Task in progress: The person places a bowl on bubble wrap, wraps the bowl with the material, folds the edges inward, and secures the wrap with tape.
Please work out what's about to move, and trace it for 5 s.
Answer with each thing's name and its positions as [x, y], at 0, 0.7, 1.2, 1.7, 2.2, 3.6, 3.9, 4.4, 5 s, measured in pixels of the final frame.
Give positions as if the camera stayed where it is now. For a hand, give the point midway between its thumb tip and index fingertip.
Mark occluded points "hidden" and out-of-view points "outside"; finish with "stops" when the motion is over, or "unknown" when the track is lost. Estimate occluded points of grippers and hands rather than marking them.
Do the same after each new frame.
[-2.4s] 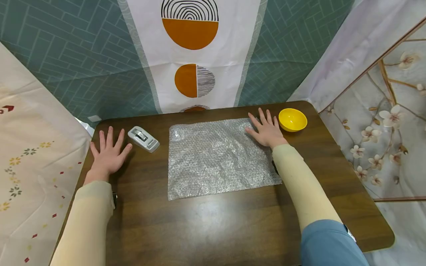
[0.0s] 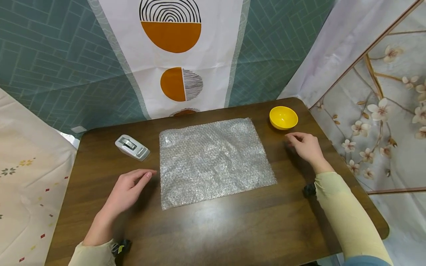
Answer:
yellow bowl: [284, 117] [284, 117] [283, 118] [284, 118] [285, 119] [253, 124] [230, 136] [218, 146] [215, 149]
left hand: [151, 174] [179, 164] [183, 167] [184, 169] unknown
right hand: [286, 135] [291, 122] [286, 124] [285, 126] [285, 127] [255, 132] [235, 142] [225, 150] [221, 152]

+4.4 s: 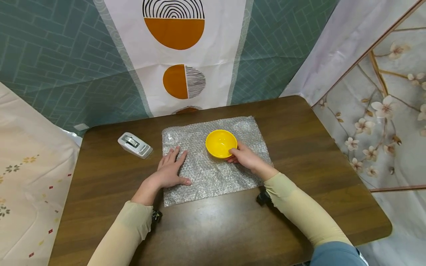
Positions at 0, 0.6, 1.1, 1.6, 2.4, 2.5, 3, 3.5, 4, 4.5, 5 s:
right hand: [227, 148] [224, 150] [223, 150] [229, 145] [258, 173] [262, 177] [268, 174] [268, 169] [269, 170] [262, 161] [242, 155]

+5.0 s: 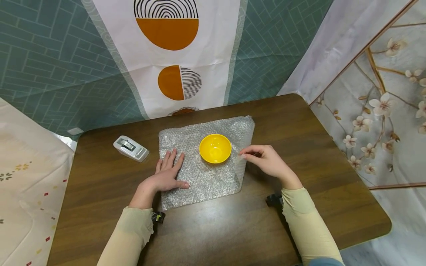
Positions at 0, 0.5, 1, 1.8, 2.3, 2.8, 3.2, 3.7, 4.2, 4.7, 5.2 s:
right hand: [239, 156] [228, 156] [219, 151] [212, 152] [211, 152] [214, 151] [211, 155] [212, 161] [212, 160] [215, 161] [213, 158]

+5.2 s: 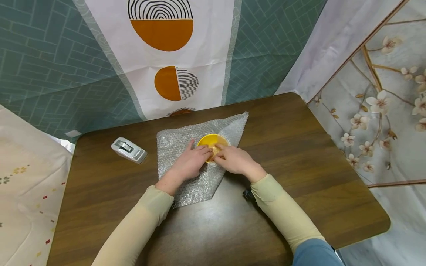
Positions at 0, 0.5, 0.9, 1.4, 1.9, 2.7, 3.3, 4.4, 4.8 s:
right hand: [211, 158] [240, 124] [243, 117] [246, 118] [248, 118] [247, 117] [240, 121] [226, 132] [217, 144]

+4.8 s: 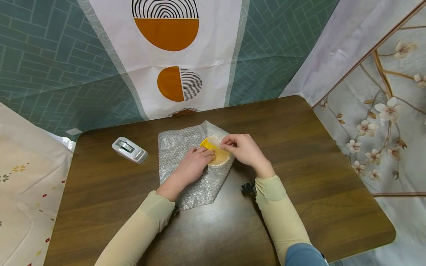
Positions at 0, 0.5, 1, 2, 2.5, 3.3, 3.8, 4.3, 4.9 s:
left hand: [210, 159] [210, 160] [205, 162] [206, 161] [206, 161] [192, 147] [161, 136] [162, 133] [171, 137]
right hand: [220, 147] [217, 151] [213, 155] [213, 157] [215, 160] [214, 163] stops

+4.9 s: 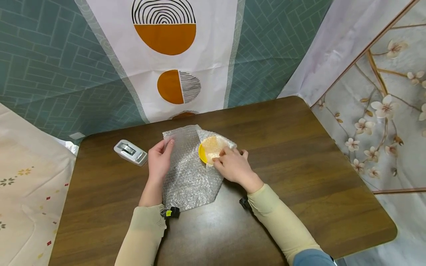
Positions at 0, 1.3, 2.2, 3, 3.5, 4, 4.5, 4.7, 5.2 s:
left hand: [171, 139] [202, 152] [211, 156] [212, 159] [208, 159] [194, 152] [185, 156] [177, 161] [163, 181]

